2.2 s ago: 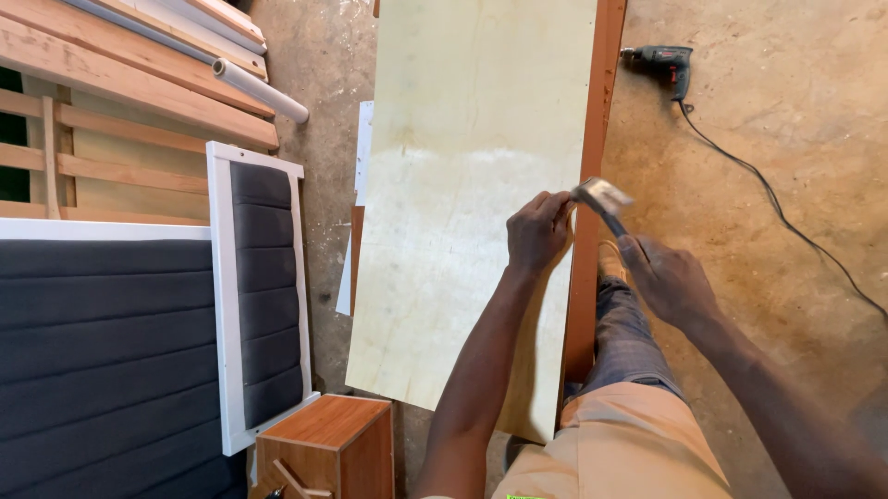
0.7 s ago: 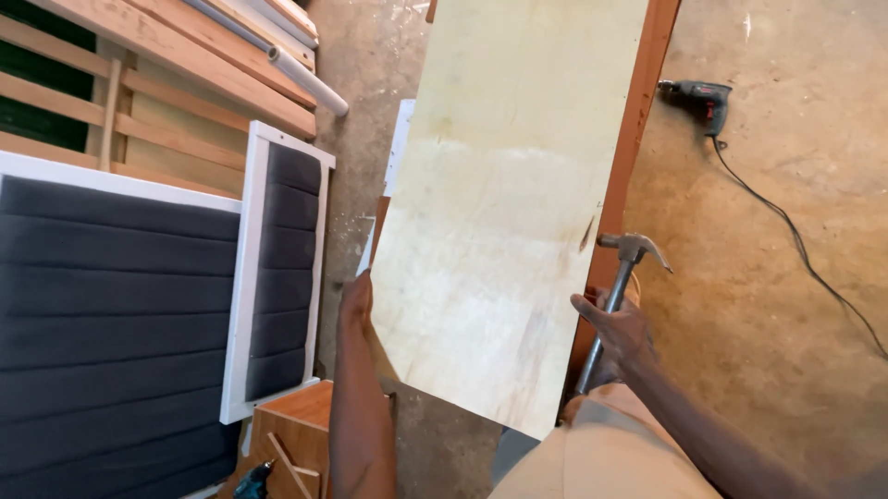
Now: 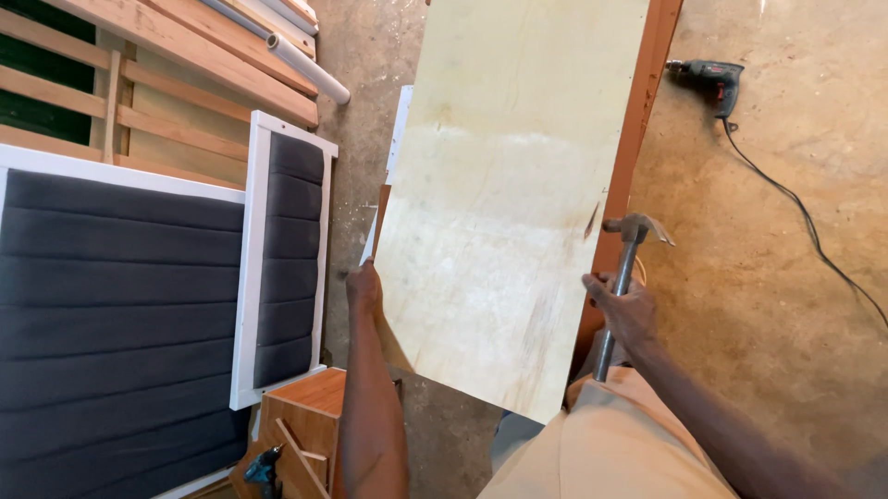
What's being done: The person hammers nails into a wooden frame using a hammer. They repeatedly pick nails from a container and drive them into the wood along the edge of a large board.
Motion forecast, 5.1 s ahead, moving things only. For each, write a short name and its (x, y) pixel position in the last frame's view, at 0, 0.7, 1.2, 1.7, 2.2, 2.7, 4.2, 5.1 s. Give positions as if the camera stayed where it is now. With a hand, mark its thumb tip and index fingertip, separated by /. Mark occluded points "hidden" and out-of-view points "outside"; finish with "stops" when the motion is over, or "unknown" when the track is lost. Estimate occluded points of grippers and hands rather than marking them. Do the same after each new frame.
steel claw hammer: (627, 263) (658, 207) (644, 213) (640, 201) (657, 237) (628, 325) (633, 382) (712, 358)
left hand: (370, 257)/(374, 270) (369, 257)/(376, 272) (371, 255)/(376, 271) (371, 258)/(379, 272) (353, 265)/(361, 281) (476, 300)/(492, 290) (593, 415)/(587, 403) (584, 272)/(585, 272)
right hand: (577, 274)/(598, 291) (663, 227)/(662, 262) (661, 228)/(665, 241) (651, 214)/(671, 257) (667, 253)/(673, 300) (597, 358)/(625, 370) (609, 408)/(621, 424) (682, 380)/(685, 380)

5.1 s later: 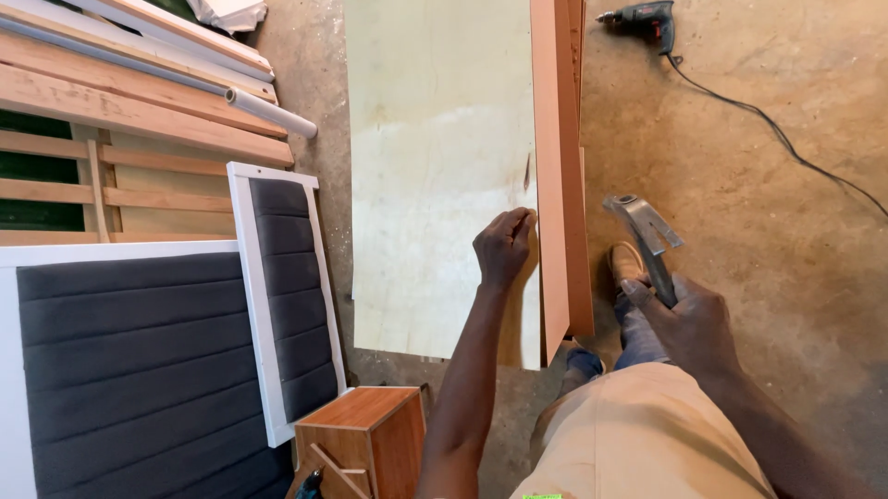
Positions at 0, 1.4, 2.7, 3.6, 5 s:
steel claw hammer: (653, 258) (570, 235) (571, 233) (572, 249) (560, 223)
left hand: (528, 214)/(530, 214) (531, 217)/(531, 217) (529, 220)/(527, 218) (364, 278)/(370, 283) (366, 292)/(371, 301)
right hand: (630, 285)/(638, 286) (577, 246)/(585, 284) (572, 252)/(597, 277) (535, 254)/(560, 271) (571, 232)/(603, 264)

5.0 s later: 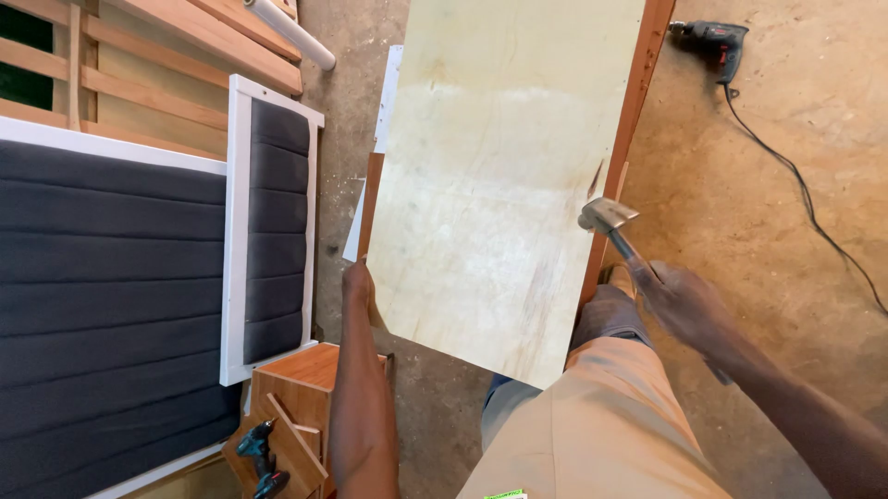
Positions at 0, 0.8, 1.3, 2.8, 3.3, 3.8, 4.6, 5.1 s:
steel claw hammer: (620, 243) (661, 253) (629, 254) (665, 254) (620, 313) (601, 338) (657, 309) (603, 320)
left hand: (366, 255)/(367, 265) (366, 255)/(369, 260) (368, 256)/(368, 258) (370, 263)/(366, 256) (489, 300)/(487, 283) (559, 347)/(561, 312) (491, 358)/(484, 391) (489, 322)/(510, 303)
right hand: (632, 256)/(654, 297) (664, 272)/(671, 302) (651, 269)/(670, 298) (676, 270)/(681, 317) (559, 344)/(593, 341) (546, 365)/(578, 365) (634, 333)/(645, 364) (575, 353)/(596, 354)

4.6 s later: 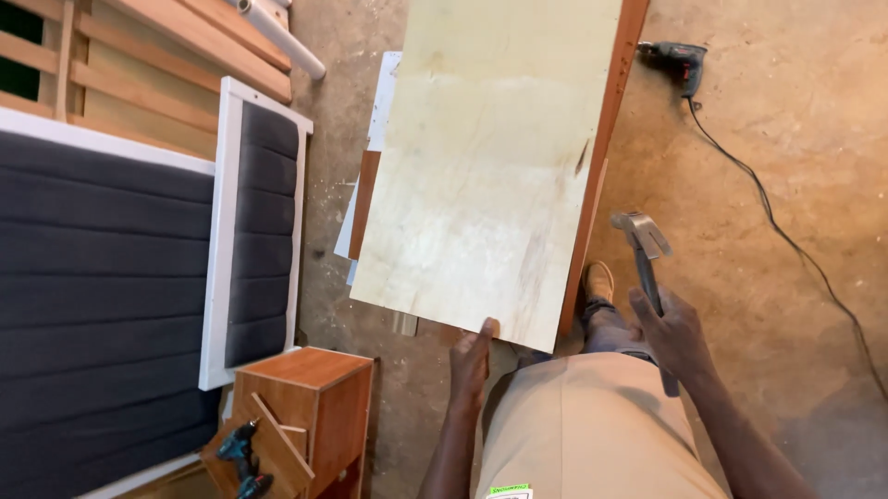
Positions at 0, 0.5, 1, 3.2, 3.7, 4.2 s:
steel claw hammer: (645, 268) (598, 275) (568, 297) hidden hidden outside
handful of nails: hidden (516, 308) (547, 321) hidden hidden hidden
left hand: (493, 323)/(487, 356) (493, 283)/(512, 264) (531, 286)/(557, 265) outside outside outside
right hand: (626, 290)/(636, 320) (574, 306)/(593, 308) (558, 327)/(567, 328) unknown

